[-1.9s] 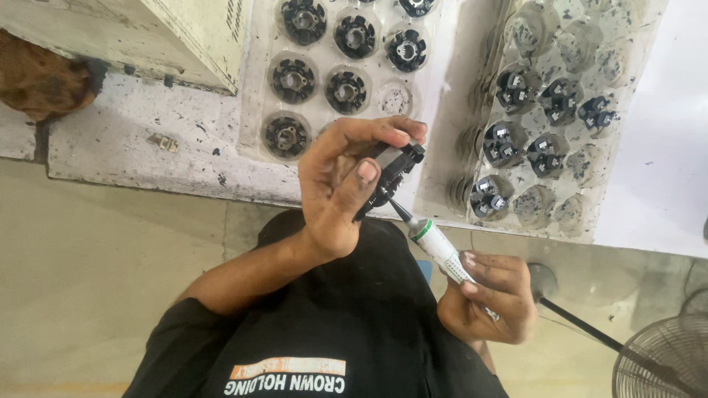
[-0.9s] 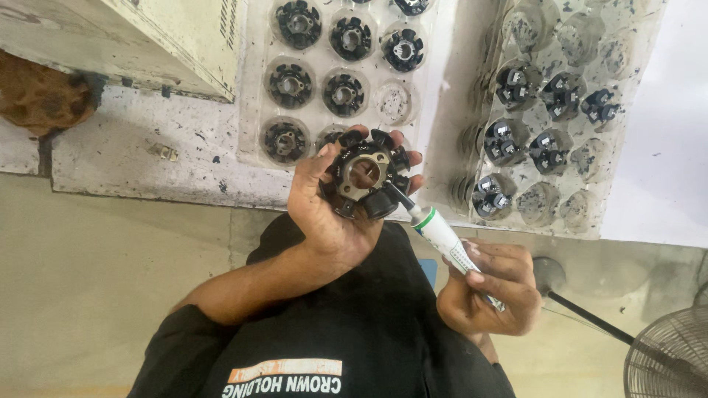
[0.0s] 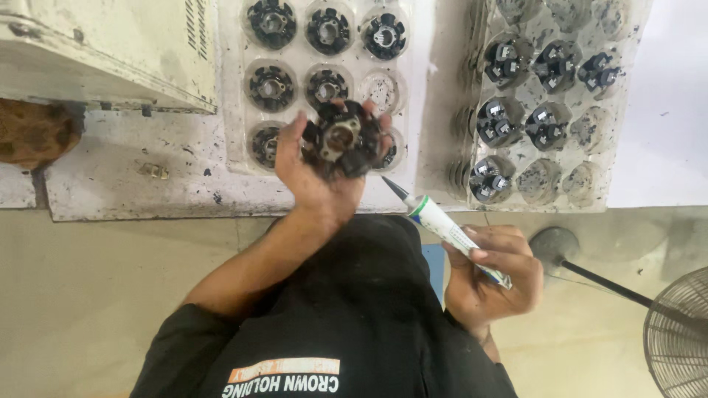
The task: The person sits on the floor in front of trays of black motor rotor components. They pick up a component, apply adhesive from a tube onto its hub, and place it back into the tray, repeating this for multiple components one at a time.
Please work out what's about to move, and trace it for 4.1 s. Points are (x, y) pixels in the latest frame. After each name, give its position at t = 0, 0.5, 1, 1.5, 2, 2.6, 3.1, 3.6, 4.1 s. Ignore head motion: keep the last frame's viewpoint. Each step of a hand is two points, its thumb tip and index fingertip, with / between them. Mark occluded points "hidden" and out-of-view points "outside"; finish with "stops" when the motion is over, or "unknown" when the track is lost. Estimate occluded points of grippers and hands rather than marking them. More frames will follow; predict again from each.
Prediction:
white adhesive tube: (448, 230) (516, 215) (547, 185) (548, 169) (489, 220) (448, 231) (449, 233) (479, 235) (464, 236)
black motor rotor: (341, 139) (386, 92) (380, 93) stops
black motor rotor: (384, 35) (384, 35) (384, 35) (467, 68) (479, 67) (364, 138) (365, 146) (374, 144) (380, 156)
left hand: (297, 115)/(343, 105) (378, 71)/(381, 66) (385, 64)/(368, 55) (434, 112)/(415, 59) (401, 150)/(428, 113) (381, 175)/(400, 132) (373, 168)/(392, 135) (324, 139)/(365, 113) (330, 141)/(379, 126)
right hand: (449, 236)/(486, 254) (514, 223)/(555, 236) (549, 196)/(579, 202) (561, 184)/(575, 177) (497, 219)/(541, 239) (475, 241)/(492, 258) (476, 245)/(489, 260) (481, 238)/(520, 261) (473, 243)/(511, 258)

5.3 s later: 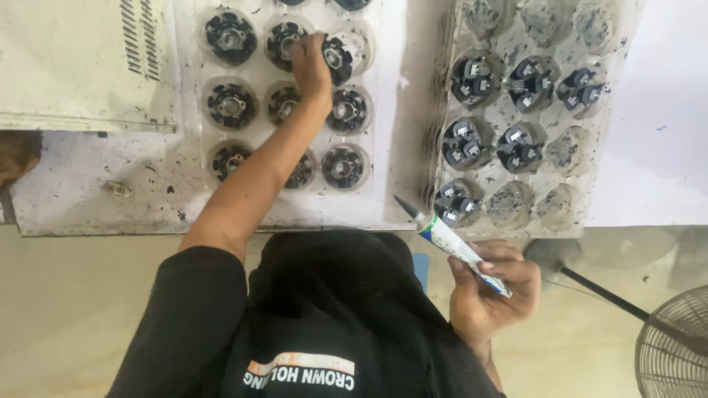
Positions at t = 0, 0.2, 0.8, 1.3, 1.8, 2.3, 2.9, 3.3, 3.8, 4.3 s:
white adhesive tube: (451, 243) (456, 237) (465, 207) (449, 200) (417, 260) (385, 283) (368, 293) (368, 290) (374, 279) (379, 276)
black motor rotor: (333, 60) (353, 47) (348, 50) stops
black motor rotor: outside outside (299, 36) (308, 97) (195, 244) (77, 395) (130, 336) (158, 305) (236, 247) (253, 230)
left hand: (314, 24)/(324, 27) (348, 11)/(345, 12) unknown
right hand: (453, 255)/(488, 268) (460, 245)/(492, 254) (474, 217)/(496, 213) (448, 218)/(483, 224) (424, 261)/(463, 295) (405, 282)/(433, 321) (386, 291)/(405, 335) (388, 291)/(406, 334) (387, 285)/(406, 323) (395, 280)/(413, 321)

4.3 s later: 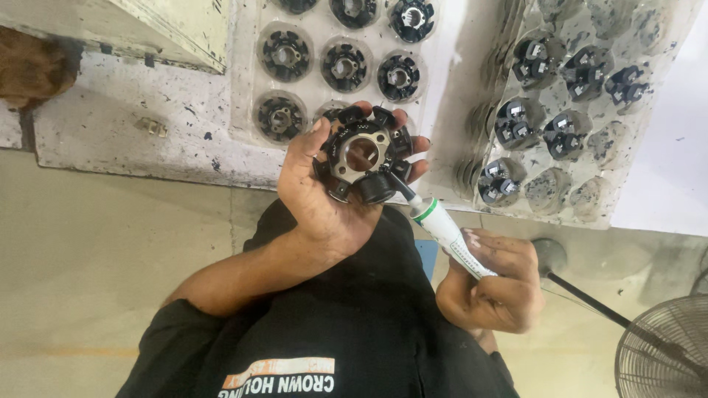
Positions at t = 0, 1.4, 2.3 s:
white adhesive tube: (446, 233) (518, 173) (516, 179)
black motor rotor: (363, 155) outside outside
black motor rotor: outside outside (483, 13)
left hand: (315, 124)/(370, 108) outside (456, 74)/outside
right hand: (463, 238)/(482, 278) (521, 184)/(553, 202) (516, 198)/(543, 217)

